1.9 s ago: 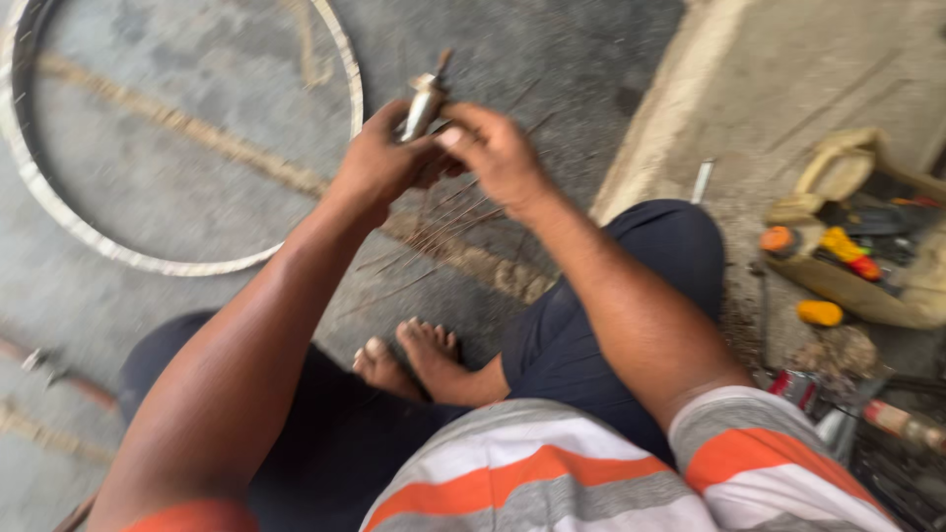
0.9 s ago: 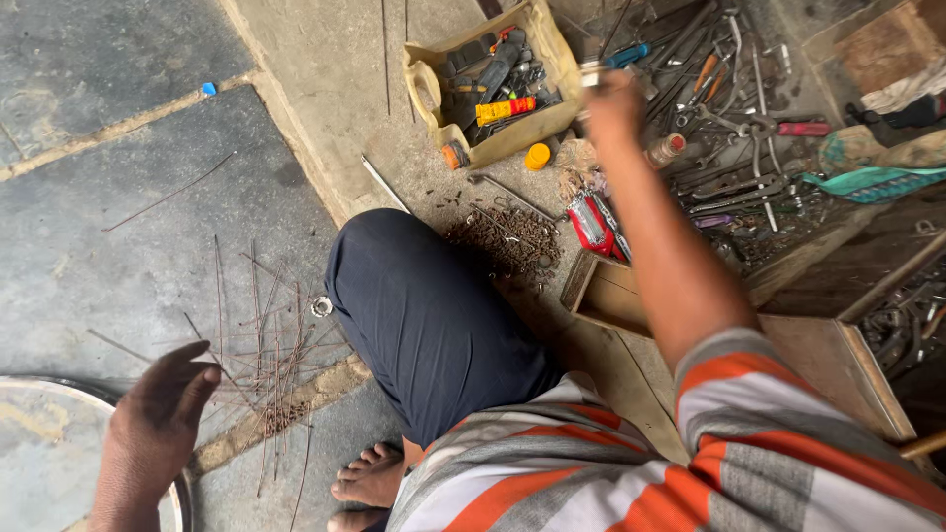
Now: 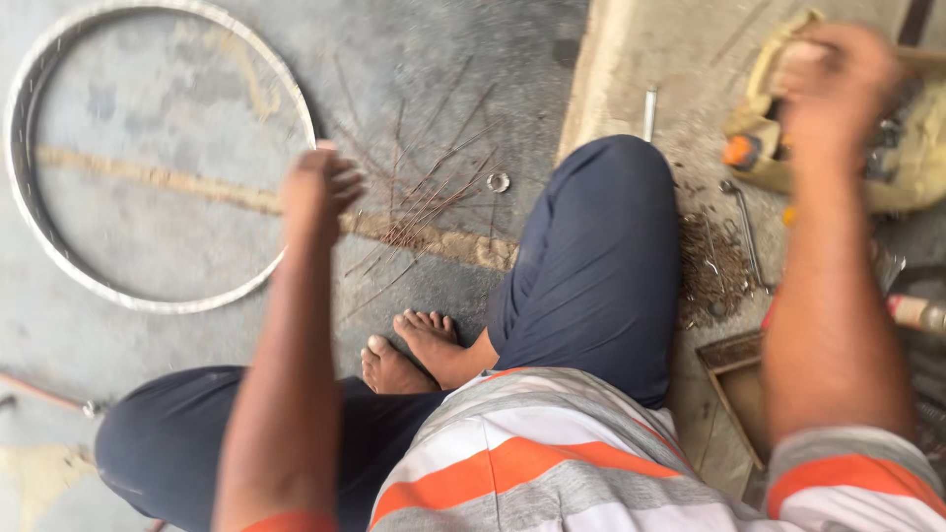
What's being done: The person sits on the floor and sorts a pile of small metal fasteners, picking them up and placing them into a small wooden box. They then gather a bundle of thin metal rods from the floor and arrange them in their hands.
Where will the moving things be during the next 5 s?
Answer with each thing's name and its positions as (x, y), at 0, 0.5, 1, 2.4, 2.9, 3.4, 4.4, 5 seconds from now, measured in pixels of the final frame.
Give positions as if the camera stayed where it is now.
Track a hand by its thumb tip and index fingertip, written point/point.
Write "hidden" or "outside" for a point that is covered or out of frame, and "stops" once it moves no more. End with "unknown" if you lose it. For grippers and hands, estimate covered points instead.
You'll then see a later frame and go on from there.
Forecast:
small bunch of shiny spokes: (649, 114) (649, 114) (649, 114) (649, 114) hidden hidden (557, 70) (599, 120)
pair of rusty spokes: (742, 33) (742, 33) (742, 33) outside (455, 112) hidden hidden hidden
left hand: (320, 149)/(334, 152) (361, 236)/(361, 236) (377, 257)/(376, 260) (376, 247)/(376, 246) (369, 232)/(365, 229) (372, 223)/(370, 221) (381, 213)/(382, 211) (383, 218)/(381, 213)
right hand: (818, 51)/(816, 25) (499, 11)/outside outside (747, 27)/(749, 35) (467, 68)/(474, 69) (459, 133)/(486, 101) (580, 94)/(588, 96) (603, 145)/(618, 141)

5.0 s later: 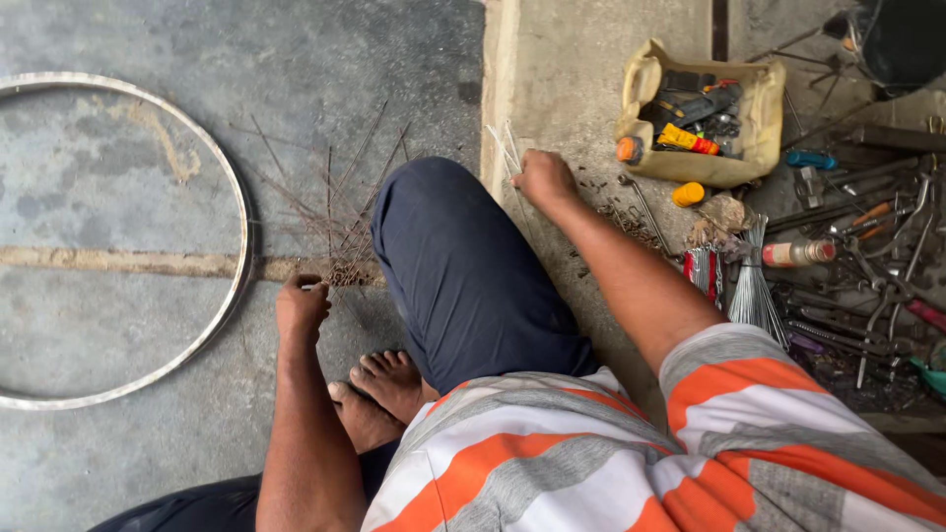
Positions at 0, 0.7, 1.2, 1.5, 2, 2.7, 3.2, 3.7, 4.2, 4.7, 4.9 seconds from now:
small bunch of shiny spokes: (510, 157) (519, 145) (673, 185) (774, 212) (762, 210) (749, 206) (739, 203) (703, 229) (691, 246) (685, 256) (684, 254)
left hand: (324, 284)/(322, 279) (346, 271)/(343, 263) (342, 273)/(338, 266) (344, 275)/(340, 268) (338, 274)/(333, 267) (334, 278)/(327, 269) (329, 281)/(322, 274) (326, 284)/(319, 276) stops
right hand: (517, 178)/(530, 172) (537, 169)/(532, 179) (698, 145)/(711, 123) (773, 215)/(777, 209) (783, 189)/(785, 182) (768, 188)/(765, 180) (753, 178)/(750, 175) (700, 262)/(705, 261) (696, 214)/(698, 211) (677, 283)/(693, 228) (680, 276)/(690, 237)

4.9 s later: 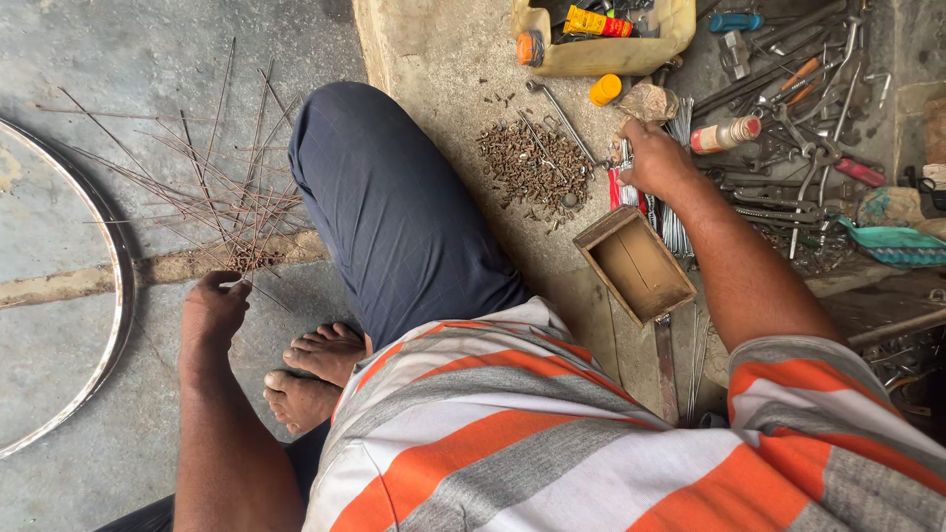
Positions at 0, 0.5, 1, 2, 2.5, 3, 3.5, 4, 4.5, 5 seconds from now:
small wooden box: (634, 265) (634, 265) (634, 265) (447, 26) (438, 24) stops
pile of small rusty fasteners: (535, 164) (535, 164) (535, 164) (535, 164) (535, 164) (535, 164) (535, 164) (505, 159) (505, 160) (521, 169)
thin metal socket wrench: (563, 123) (563, 123) (563, 123) (562, 124) (561, 125) (606, 122) (685, 167) stops
right hand: (624, 179)/(627, 134) (615, 196)/(623, 163) (607, 159)/(619, 143) (462, 28)/(476, 34) (570, 113)/(574, 111) (619, 140)/(624, 132) (568, 178)/(597, 135) (499, 186)/(530, 122) (506, 171)/(521, 144) (535, 122)/(535, 130)

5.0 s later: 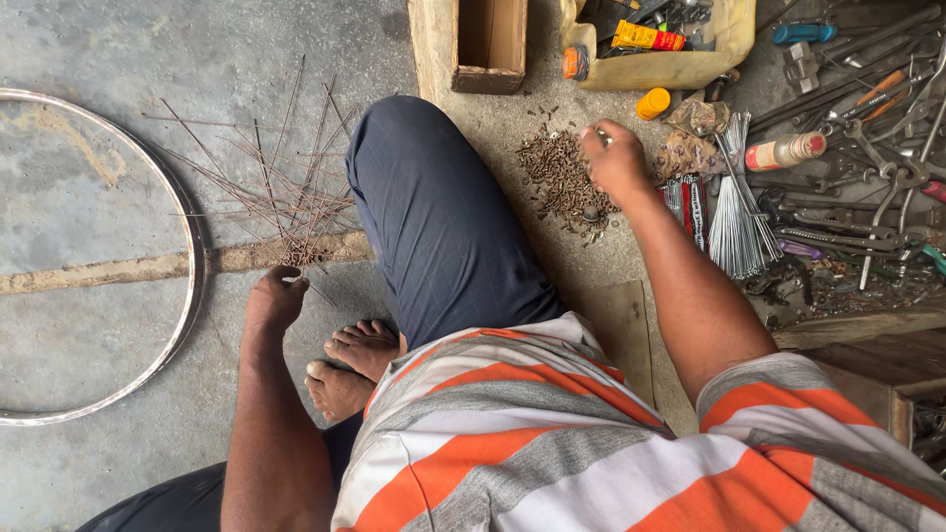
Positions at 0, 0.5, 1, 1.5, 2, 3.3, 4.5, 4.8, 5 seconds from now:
pile of small rusty fasteners: (565, 177) (560, 179) (560, 179) (560, 179) (557, 195) (559, 173) (567, 180) stops
left hand: (305, 281)/(295, 273) (302, 284)/(292, 276) (296, 291)/(285, 285) (298, 290)/(288, 283) (299, 289)/(289, 281) (303, 290)/(292, 281) (302, 293)/(292, 285) stops
right hand: (582, 131)/(581, 139) outside/(536, 20) outside (494, 40)/(491, 29) (511, 128)/(519, 108) (533, 211)/(538, 165) (541, 10)/(548, 38) outside outside

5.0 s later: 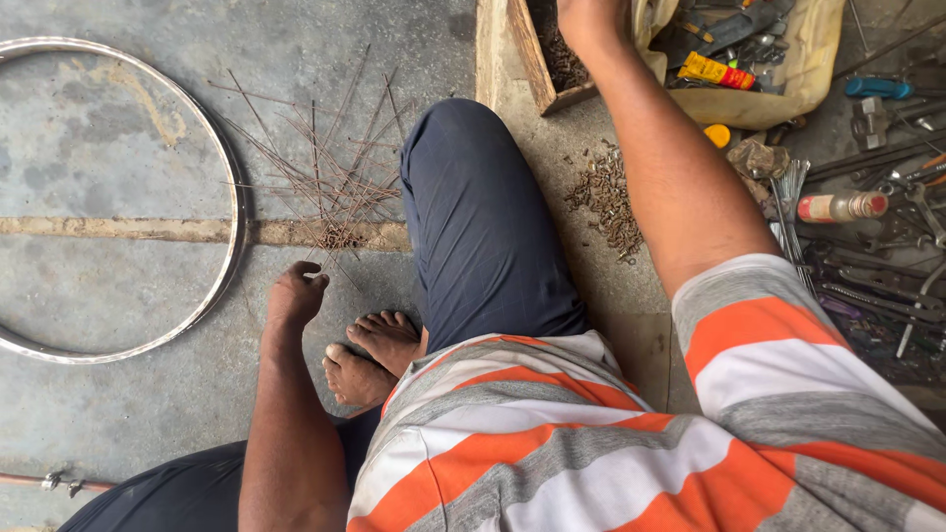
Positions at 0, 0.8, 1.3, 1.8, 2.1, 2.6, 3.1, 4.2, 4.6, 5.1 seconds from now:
pile of small rusty fasteners: (606, 199) (619, 183) (606, 188) (614, 186) (606, 177) (609, 200) (609, 200) (612, 187) (601, 171) (603, 182)
right hand: outside/(565, 6) (606, 221)/(614, 200) (580, 225)/(636, 171) (585, 210)/(597, 202) (589, 184)/(604, 185) (623, 67)/(622, 81) outside (617, 211)/(672, 187) (600, 181)/(645, 146) (616, 217)/(668, 193)

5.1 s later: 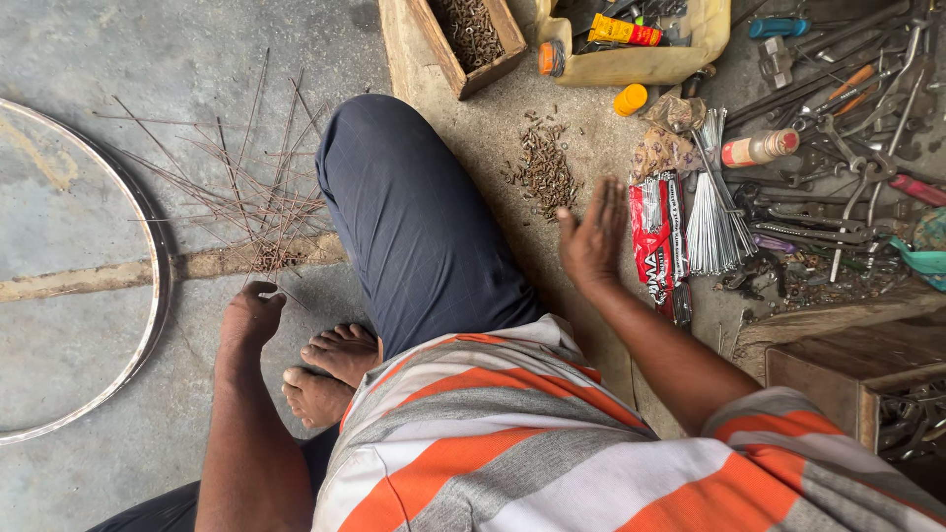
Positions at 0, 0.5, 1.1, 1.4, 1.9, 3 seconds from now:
right hand: (560, 200)/(607, 170) (548, 144)/(574, 118) (527, 179)/(529, 167) (508, 201)/(496, 186) (537, 208)/(530, 198) (530, 163)/(549, 147)

